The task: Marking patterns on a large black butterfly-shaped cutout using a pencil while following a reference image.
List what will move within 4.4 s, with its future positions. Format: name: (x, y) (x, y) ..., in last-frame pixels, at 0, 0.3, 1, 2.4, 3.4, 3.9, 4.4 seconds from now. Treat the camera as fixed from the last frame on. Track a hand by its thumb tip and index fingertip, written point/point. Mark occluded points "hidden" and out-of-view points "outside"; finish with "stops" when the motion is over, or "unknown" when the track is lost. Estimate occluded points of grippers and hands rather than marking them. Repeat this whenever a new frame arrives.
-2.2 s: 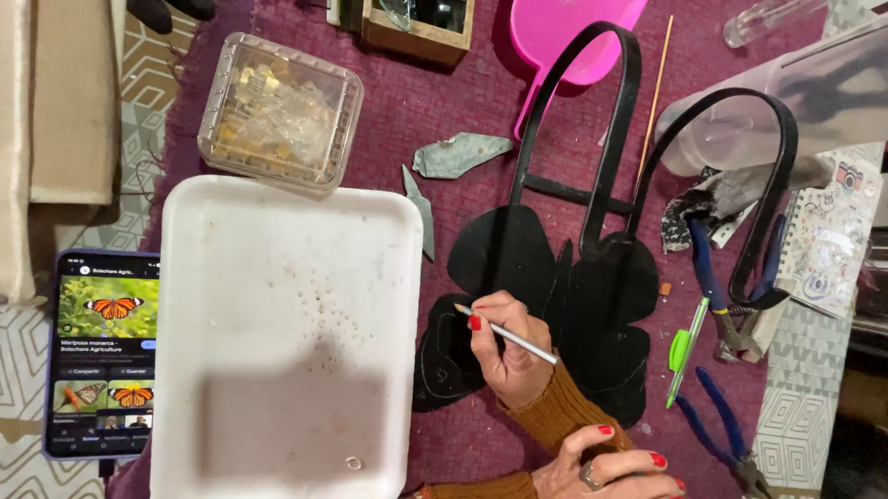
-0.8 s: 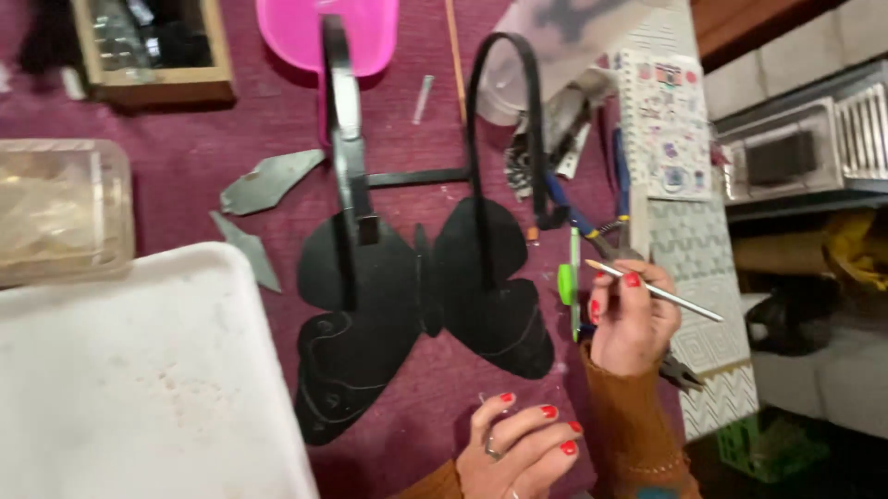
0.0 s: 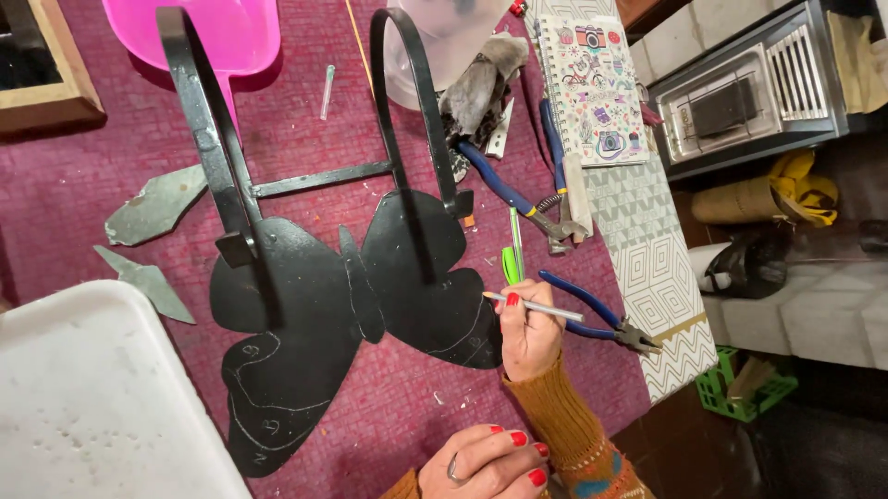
silver pencil: (533, 305) (527, 308) (515, 318) (552, 280) (526, 286) (497, 296) (342, 290)
left hand: (526, 480)/(536, 475) (520, 478)/(532, 476) (521, 484)/(533, 477) (520, 477)/(531, 470) (527, 473)/(532, 475) (491, 460)/(518, 424) (456, 376)/(460, 347)
right hand: (513, 296)/(511, 301) (503, 298)/(504, 303) (493, 302)/(495, 301) (534, 273)/(523, 280) (503, 277)/(501, 287) (470, 289)/(458, 286) (319, 298)/(306, 300)

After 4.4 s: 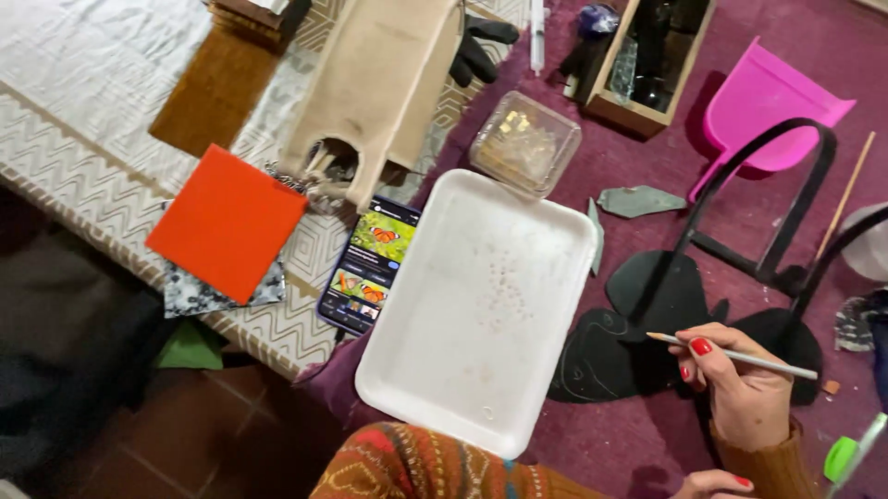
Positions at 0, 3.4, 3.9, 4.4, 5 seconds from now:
silver pencil: (731, 355) (702, 274) (711, 272) (727, 275) (738, 274)
right hand: (705, 345)/(690, 338) (675, 268)/(670, 277) (679, 266)/(674, 274) (693, 269)/(688, 278) (705, 266)/(698, 276)

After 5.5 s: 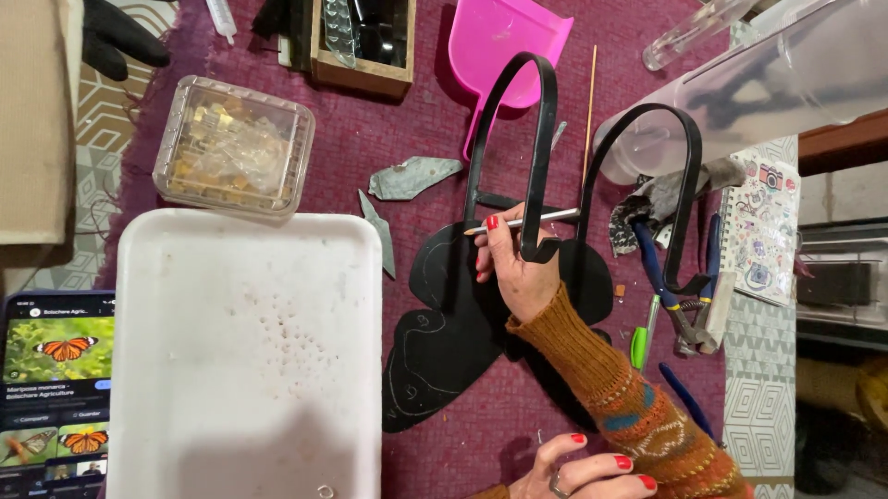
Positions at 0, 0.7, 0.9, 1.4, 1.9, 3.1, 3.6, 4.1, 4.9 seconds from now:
silver pencil: (520, 222) (535, 219) (539, 223) (542, 227) (551, 244) (586, 293) (600, 270) (601, 278) (606, 267)
left hand: (613, 493)/(639, 491) (626, 495)/outside (622, 495)/outside outside outside outside outside outside outside
right hand: (492, 223)/(491, 230) (504, 222)/(503, 232) (509, 230)/(512, 236) (515, 241)/(517, 245) (520, 253)/(522, 260) (558, 289)/(559, 296) (567, 267)/(569, 275) (574, 273)/(570, 283) (572, 266)/(571, 273)

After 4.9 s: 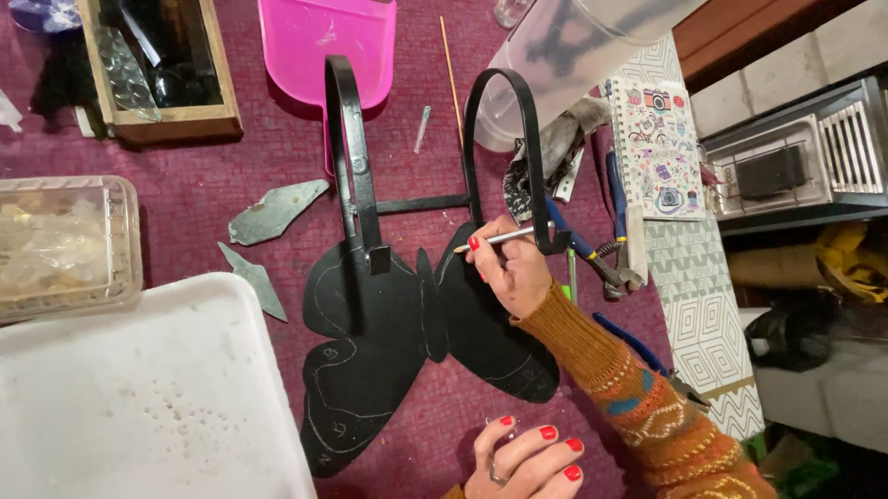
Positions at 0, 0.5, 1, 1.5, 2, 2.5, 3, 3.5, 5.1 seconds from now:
silver pencil: (505, 236) (517, 230) (527, 223) (538, 217) (552, 222) (567, 235) (573, 259) (562, 280) (468, 387)
right hand: (474, 244)/(476, 251) (488, 235)/(490, 240) (499, 227)/(503, 231) (513, 224)/(512, 231) (524, 227)/(526, 233) (537, 243)/(543, 250) (541, 261)/(543, 270) (531, 283)/(532, 288) (423, 384)/(430, 376)

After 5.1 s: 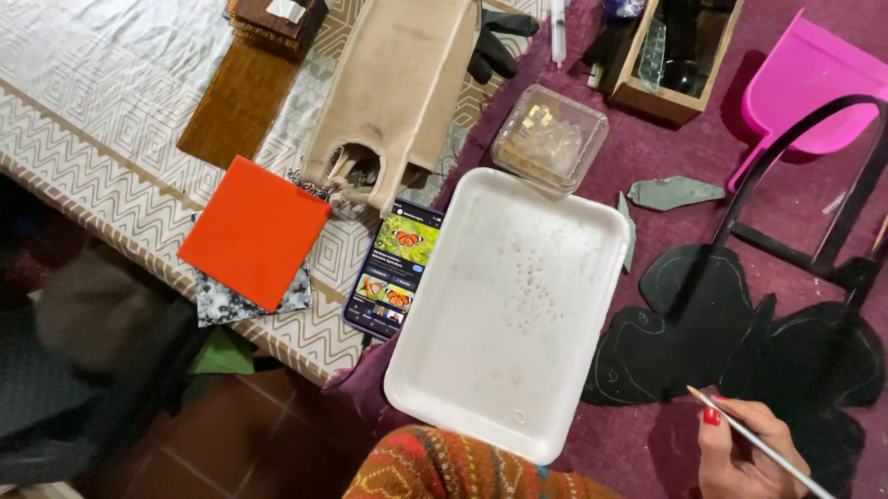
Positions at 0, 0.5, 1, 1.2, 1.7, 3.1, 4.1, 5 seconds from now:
silver pencil: (763, 446) (764, 440) (885, 478) (838, 461) (816, 442) (817, 441) outside hidden
black metal butterfly cutout with hooks: (746, 349) (746, 349) (746, 349) (746, 349) (746, 349) (746, 349) (746, 349) (791, 405)
right hand: (711, 406)/(721, 405) (730, 404)/(737, 394) (844, 442)/(852, 438) (804, 424)/(810, 430) (786, 410)/(790, 415) (785, 404)/(790, 411) outside outside

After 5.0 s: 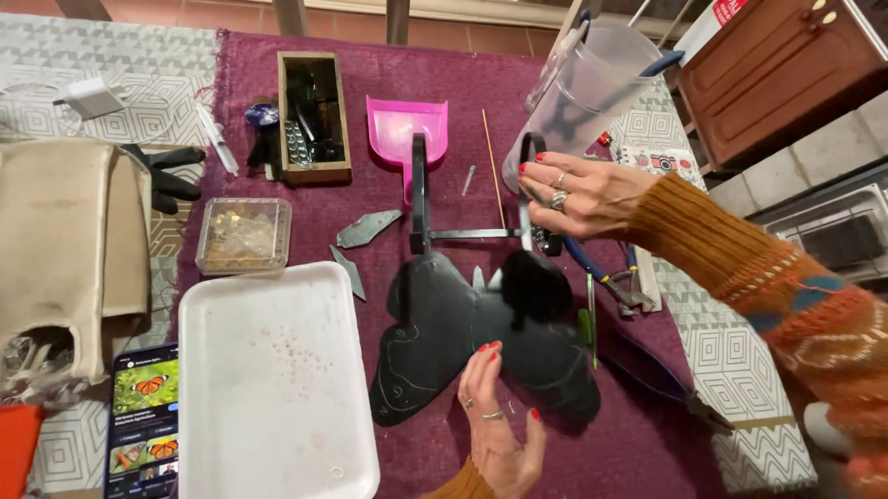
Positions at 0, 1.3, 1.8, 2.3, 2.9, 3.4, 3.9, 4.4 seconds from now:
silver pencil: hidden (646, 457) (528, 477) (760, 277) (528, 288) (538, 295) (527, 268) (533, 291)
black metal butterfly cutout with hooks: (486, 322) (491, 308) (483, 321) (477, 322) (465, 304) stops
left hand: (530, 413)/(495, 356) (465, 391)/(444, 348) (462, 375)/(387, 349) (447, 377)/(385, 334) (442, 362)/(438, 333) (451, 366)/(443, 326) (468, 361)/(445, 318) (484, 394)/(492, 368)
right hand: (547, 207)/(545, 199) (604, 473)/(608, 419) (504, 480)/(498, 436) (766, 274)/(737, 259) (512, 290)/(512, 286) (514, 290)/(528, 291) (530, 267)/(517, 265) (511, 288)/(513, 286)

